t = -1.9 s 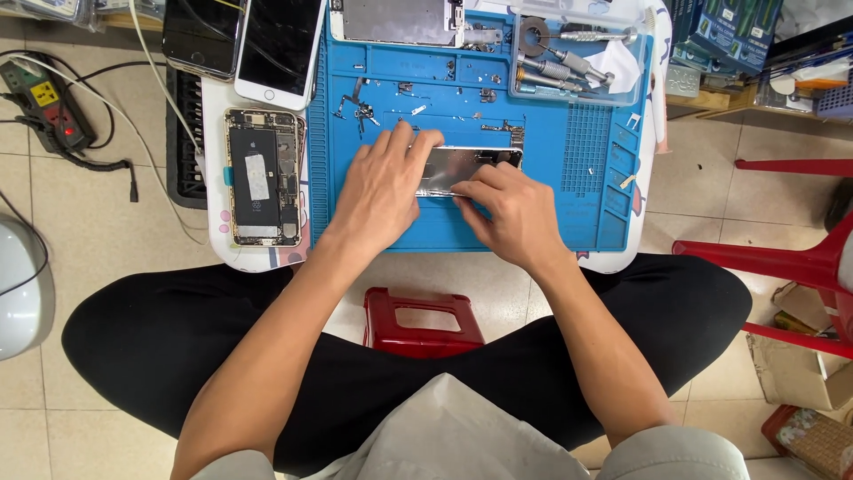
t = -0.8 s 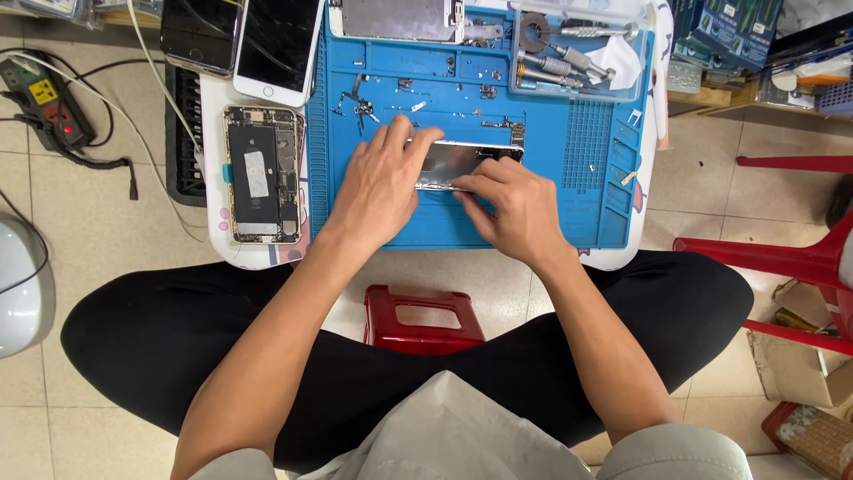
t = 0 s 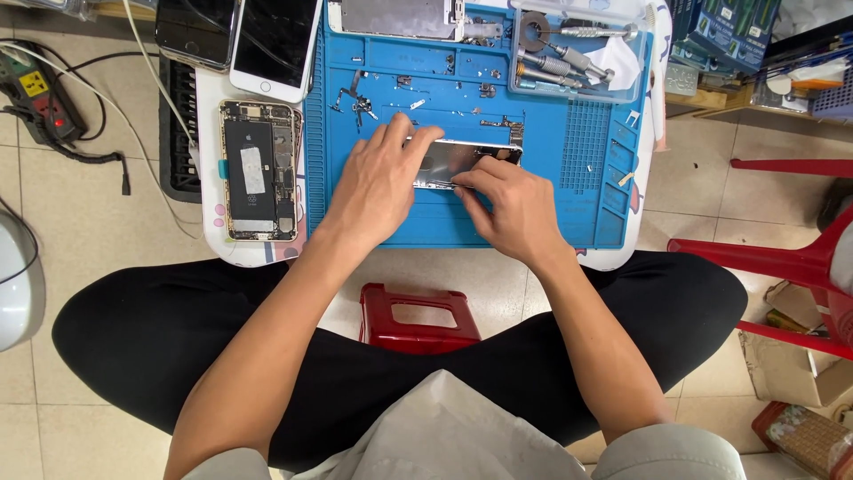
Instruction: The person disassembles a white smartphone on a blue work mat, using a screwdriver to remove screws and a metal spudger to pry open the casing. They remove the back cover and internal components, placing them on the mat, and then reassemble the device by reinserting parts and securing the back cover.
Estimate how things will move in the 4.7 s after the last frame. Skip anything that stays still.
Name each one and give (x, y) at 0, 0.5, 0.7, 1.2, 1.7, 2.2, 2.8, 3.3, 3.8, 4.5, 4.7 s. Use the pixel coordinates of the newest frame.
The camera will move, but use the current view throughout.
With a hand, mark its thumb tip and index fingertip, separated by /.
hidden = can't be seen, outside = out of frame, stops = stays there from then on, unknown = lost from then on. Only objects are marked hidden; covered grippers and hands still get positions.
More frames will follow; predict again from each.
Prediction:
metal tweezers: (454, 185) (454, 185) (487, 176) (618, 198) (617, 189) (572, 185) (441, 186) stops
left hand: (397, 176)/(432, 139) (398, 180)/(434, 138) (396, 180)/(430, 130) (399, 185)/(424, 113) (405, 186)/(423, 123) (401, 188)/(421, 123) (385, 192)/(422, 127) (386, 189)/(420, 133) (387, 189)/(423, 137) (389, 182)/(422, 131) (388, 181)/(423, 131)
right hand: (462, 185)/(456, 186) (462, 185)/(455, 188) (482, 176)/(478, 174) (611, 199)/(610, 191) (616, 194)/(615, 185) (571, 190)/(564, 183) (453, 187)/(443, 187) stops

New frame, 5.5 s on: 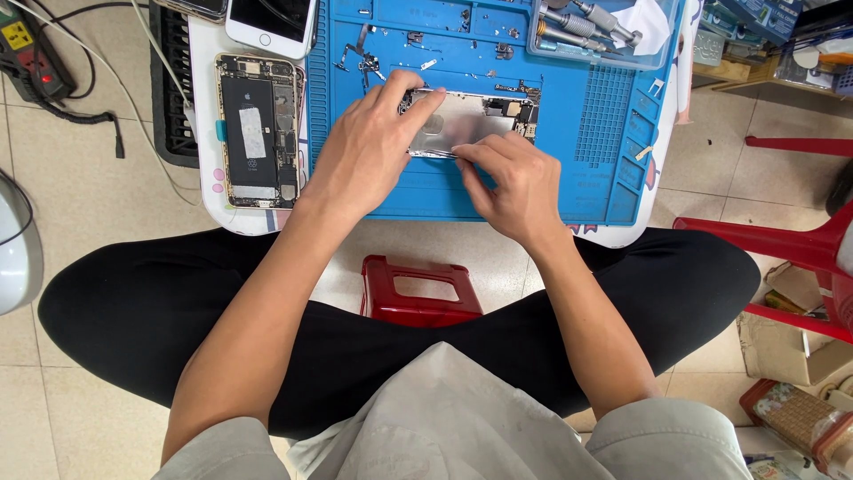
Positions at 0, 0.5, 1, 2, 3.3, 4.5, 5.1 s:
metal tweezers: (454, 155) (453, 154) (454, 154) (456, 155) (467, 154) (535, 129) (601, 136)
left hand: (393, 144)/(435, 94) (392, 142)/(436, 93) (393, 142)/(434, 92) (393, 155)/(433, 105) (394, 142)/(437, 91) (395, 169)/(418, 125) (348, 86)/(348, 75)
right hand: (462, 153)/(456, 154) (460, 155)/(454, 156) (461, 154)/(454, 157) (463, 156)/(457, 157) (473, 155)/(467, 154) (532, 122)/(528, 115) (591, 129)/(594, 132)

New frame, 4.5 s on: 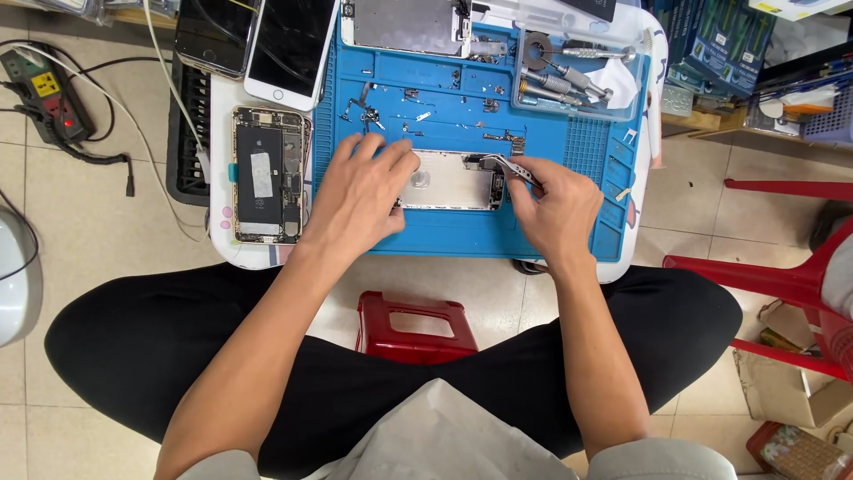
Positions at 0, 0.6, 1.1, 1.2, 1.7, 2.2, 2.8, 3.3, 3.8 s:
metal tweezers: (520, 173) (581, 180) (580, 197) (580, 196) (572, 195) (577, 217) stops
tiny phone component: hidden hidden hidden hidden hidden hidden (430, 201) (476, 208) (464, 191)
left hand: (390, 209)/(412, 169) (349, 135)/(349, 127) (352, 121)/(360, 117) (355, 121)/(356, 122) (362, 130)/(355, 132) (376, 178)/(373, 174) (427, 216)/(430, 208) (466, 223)/(471, 222) (459, 199)/(464, 199)
right hand: (515, 168)/(511, 162) (569, 174)/(572, 177) (578, 203)/(583, 198) (577, 205)/(582, 199) (568, 199)/(580, 186) (589, 193)/(600, 185) (539, 207)/(536, 194) (500, 200)/(472, 193) (461, 184)/(454, 177)

